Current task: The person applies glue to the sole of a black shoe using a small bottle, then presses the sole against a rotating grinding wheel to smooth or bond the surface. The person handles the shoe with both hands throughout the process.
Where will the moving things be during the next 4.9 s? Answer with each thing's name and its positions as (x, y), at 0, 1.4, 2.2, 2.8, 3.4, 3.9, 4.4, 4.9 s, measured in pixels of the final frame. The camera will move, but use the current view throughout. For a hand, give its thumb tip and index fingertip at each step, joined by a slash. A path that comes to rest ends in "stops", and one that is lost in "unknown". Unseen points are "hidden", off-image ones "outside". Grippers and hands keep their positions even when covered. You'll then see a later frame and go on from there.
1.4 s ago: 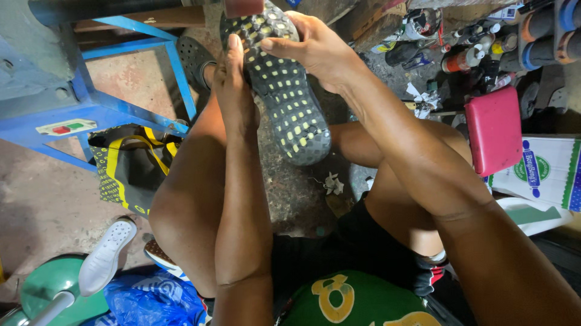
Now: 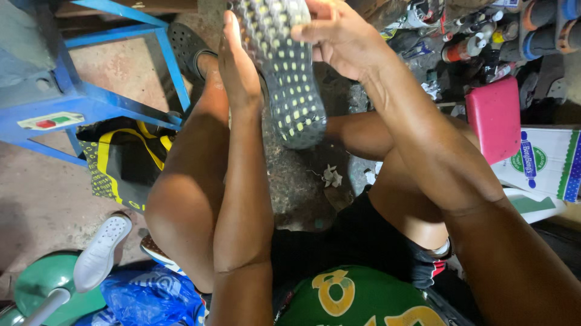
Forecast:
black shoe with yellow-dotted sole: (286, 63) (284, 76) (306, 71) (276, 57) (269, 33) (232, 23) (252, 16) (254, 21)
left hand: (222, 20)/(252, 8) (226, 33)/(251, 21) (232, 18)/(260, 2) (216, 23)/(244, 9) (226, 10)/(250, 0) (214, 14)/(204, 3) outside outside
right hand: (296, 34)/(282, 10) (290, 44)/(274, 29) (310, 12)/(304, 18) (285, 29)/(272, 27) outside/(270, 3) (254, 70)/(252, 4) (251, 28)/(248, 2) (252, 33)/(252, 11)

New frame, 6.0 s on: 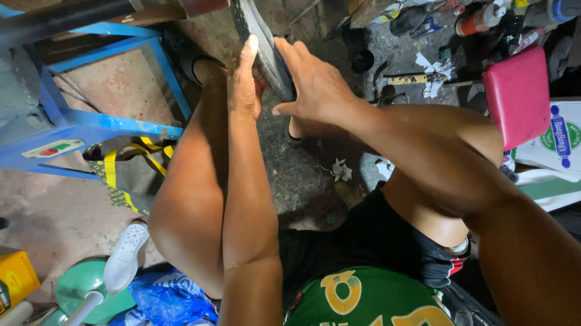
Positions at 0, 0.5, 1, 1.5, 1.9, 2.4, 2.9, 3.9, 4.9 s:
black shoe with yellow-dotted sole: (266, 50) (307, 120) (351, 173) (397, 235) (488, 234) (568, 240) (559, 224) outside (571, 213)
left hand: (248, 41)/(256, 37) (272, 81)/(303, 75) (311, 149)/(327, 116) (389, 237)/(370, 166) (435, 295)/(436, 242) (472, 299)/(488, 249) (466, 269)/(483, 216) (515, 293)/(511, 214) (485, 263)/(499, 204)
right hand: (276, 112)/(279, 36) (304, 196)/(313, 131) (349, 221)/(381, 151) (374, 271)/(406, 214) (461, 253)/(478, 205) (529, 255)/(555, 200) (545, 257)/(559, 190) outside (554, 226)/outside

